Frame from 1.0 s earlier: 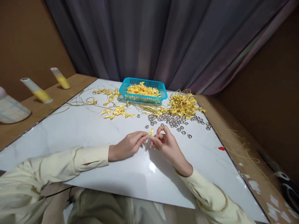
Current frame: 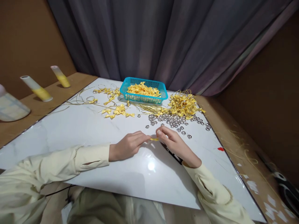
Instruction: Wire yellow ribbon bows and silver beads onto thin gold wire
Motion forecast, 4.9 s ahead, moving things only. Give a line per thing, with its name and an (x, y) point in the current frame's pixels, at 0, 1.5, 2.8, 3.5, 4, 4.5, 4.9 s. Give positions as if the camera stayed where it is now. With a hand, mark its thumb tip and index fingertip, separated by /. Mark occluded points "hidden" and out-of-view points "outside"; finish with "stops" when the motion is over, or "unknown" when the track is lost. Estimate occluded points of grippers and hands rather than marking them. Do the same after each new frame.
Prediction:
yellow ribbon bow with silver bead: (154, 139) (157, 143) (158, 139) (156, 146) (154, 136) (153, 138) (154, 141)
left hand: (143, 141)/(152, 140) (154, 142)/(155, 147) (154, 140)/(153, 146) (149, 145)/(152, 151) (151, 136)/(150, 141) (152, 137)/(150, 141) (151, 140)/(149, 144)
right hand: (156, 131)/(158, 138) (151, 135)/(157, 144) (152, 134)/(153, 144) (151, 139)/(157, 147) (154, 133)/(154, 134) (159, 136)/(155, 142) (162, 142)/(159, 146)

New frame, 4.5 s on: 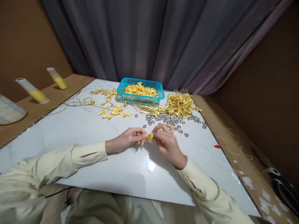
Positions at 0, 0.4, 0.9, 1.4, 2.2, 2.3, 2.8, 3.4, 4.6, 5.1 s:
yellow ribbon bow with silver bead: (149, 137) (151, 140) (148, 132) (150, 134) (147, 130) (147, 129) (149, 133) (152, 138) stops
left hand: (148, 136)/(147, 140) (148, 139)/(146, 143) (145, 132)/(144, 136) (146, 133)/(144, 138) (145, 130)/(141, 138) (145, 130)/(142, 138) (146, 132)/(145, 139) (148, 139)/(146, 144) (147, 137)/(145, 140) (147, 135)/(146, 140)
right hand: (156, 135)/(152, 141) (158, 141)/(155, 145) (165, 135)/(159, 135) (169, 128)/(163, 129) (150, 136)/(149, 136) (152, 135)/(152, 135) (148, 136)/(148, 138) (158, 132)/(157, 138) (146, 141)/(149, 144) (146, 140)/(149, 143)

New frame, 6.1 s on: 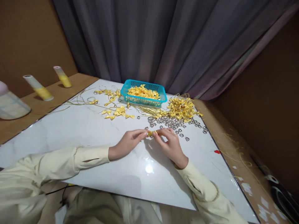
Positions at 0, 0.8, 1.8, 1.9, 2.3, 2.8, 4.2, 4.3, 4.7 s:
yellow ribbon bow with silver bead: (150, 133) (149, 131) (150, 134) (150, 134) (148, 135) (149, 140) (147, 142) (147, 143) (147, 145)
left hand: (147, 133)/(151, 133) (148, 133)/(153, 135) (149, 134)/(154, 136) (149, 133)/(153, 137) (146, 132)/(148, 139) (147, 137)/(145, 144) (142, 140)/(150, 138) stops
right hand: (154, 134)/(154, 138) (146, 141)/(147, 138) (147, 137)/(147, 144) (146, 137)/(147, 144) (148, 141)/(150, 149) (150, 137)/(153, 140) (157, 144)/(151, 140) (157, 145)/(151, 140) (158, 148)/(152, 145)

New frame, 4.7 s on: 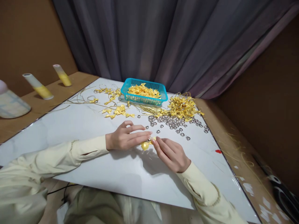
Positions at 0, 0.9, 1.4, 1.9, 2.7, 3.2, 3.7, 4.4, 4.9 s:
yellow ribbon bow with silver bead: (147, 144) (149, 143) (147, 139) (137, 149) stops
thin gold wire strand: hidden hidden hidden hidden (99, 105) (98, 105) (136, 119) (134, 117) (133, 117)
thin gold wire strand: hidden hidden hidden hidden (141, 109) (149, 93) (144, 106) (178, 105) (245, 130)
left hand: (142, 140)/(150, 139) (144, 146)/(148, 140) (145, 145)/(149, 130) (119, 130)/(123, 129) (93, 100)/(92, 91) (94, 99)/(95, 91) (134, 124)/(139, 120) (130, 121)/(134, 119) (130, 120)/(134, 118)
right hand: (158, 147)/(152, 144) (156, 149)/(152, 147) (154, 141)/(152, 144) (142, 151)/(143, 152) (146, 110)/(147, 113) (151, 93)/(152, 94) (144, 109)/(146, 109) (179, 107)/(180, 106) (249, 133)/(251, 136)

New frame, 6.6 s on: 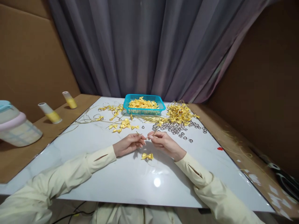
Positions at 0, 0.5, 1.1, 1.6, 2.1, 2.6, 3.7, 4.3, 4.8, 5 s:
thin gold wire strand: (145, 138) (147, 134) (146, 147) (146, 149) (146, 148) (146, 149) (147, 158) stops
left hand: (142, 136)/(144, 140) (142, 135)/(142, 138) (143, 143)/(144, 152) (145, 151)/(141, 155) (144, 146)/(141, 151) (146, 149)/(146, 151) (147, 158)/(143, 160) (146, 161)/(142, 163) (146, 160)/(145, 166) (146, 158)/(147, 166)
right hand: (150, 138)/(149, 139) (149, 137)/(149, 139) (153, 149)/(150, 141) (152, 154)/(149, 145) (152, 151)/(150, 143) (150, 152)/(149, 145) (150, 158)/(148, 161) (148, 161)/(147, 166) stops

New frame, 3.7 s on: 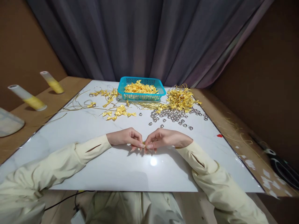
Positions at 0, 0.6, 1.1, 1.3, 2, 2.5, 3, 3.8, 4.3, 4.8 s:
thin gold wire strand: (144, 147) (144, 150) (145, 149) (145, 148) (144, 149) (144, 150) (144, 151) stops
left hand: (144, 147)/(139, 149) (143, 151)/(139, 152) (144, 149)/(142, 156) (143, 148)/(144, 155) (144, 151)/(141, 155) (143, 152)/(141, 155) (141, 153)/(142, 156) (142, 154)/(140, 158) (143, 155)/(140, 158) (142, 152)/(141, 159)
right hand: (148, 148)/(145, 150) (146, 150)/(145, 155) (146, 150)/(146, 155) (147, 150)/(146, 154) (147, 150)/(146, 153) (147, 151)/(146, 153) (147, 152)/(146, 154) (146, 154)/(145, 156) stops

